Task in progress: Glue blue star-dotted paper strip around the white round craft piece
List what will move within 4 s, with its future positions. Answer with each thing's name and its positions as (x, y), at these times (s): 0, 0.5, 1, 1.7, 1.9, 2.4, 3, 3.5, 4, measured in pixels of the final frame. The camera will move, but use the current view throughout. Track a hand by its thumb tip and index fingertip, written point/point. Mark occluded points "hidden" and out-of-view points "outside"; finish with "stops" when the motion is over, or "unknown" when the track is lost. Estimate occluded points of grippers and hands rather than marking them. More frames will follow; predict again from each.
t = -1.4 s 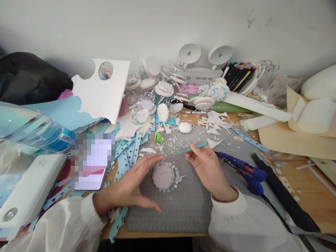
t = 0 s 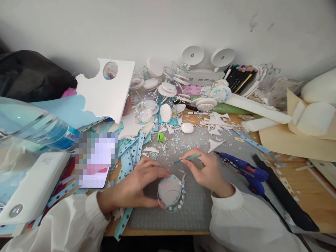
teal tweezers: (189, 158) (188, 160) (188, 165) (184, 168) (184, 169) (184, 167) (191, 165) (153, 198) (137, 192)
left hand: (164, 210)/(171, 178) (164, 198)/(169, 175) (162, 174)/(162, 170) (159, 170)/(158, 173) (158, 170)/(158, 173) (159, 173)/(161, 175) (156, 170)/(159, 172) (153, 172)/(152, 184) (152, 171)/(145, 186)
right hand: (184, 159)/(183, 162) (184, 161)/(181, 163) (185, 166)/(186, 167) (180, 171)/(182, 170) (182, 171)/(183, 169) (182, 167)/(184, 168) (189, 167)/(187, 168) (157, 205)/(152, 202) unknown

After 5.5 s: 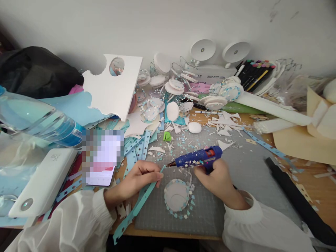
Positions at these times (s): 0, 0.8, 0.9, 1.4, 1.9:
blue hot glue gun: (199, 157) (200, 158) (200, 158) (238, 148) hidden
right hand: (197, 165)/(204, 174) (197, 164)/(203, 172) (197, 164)/(202, 172) (225, 153)/(233, 153) unknown

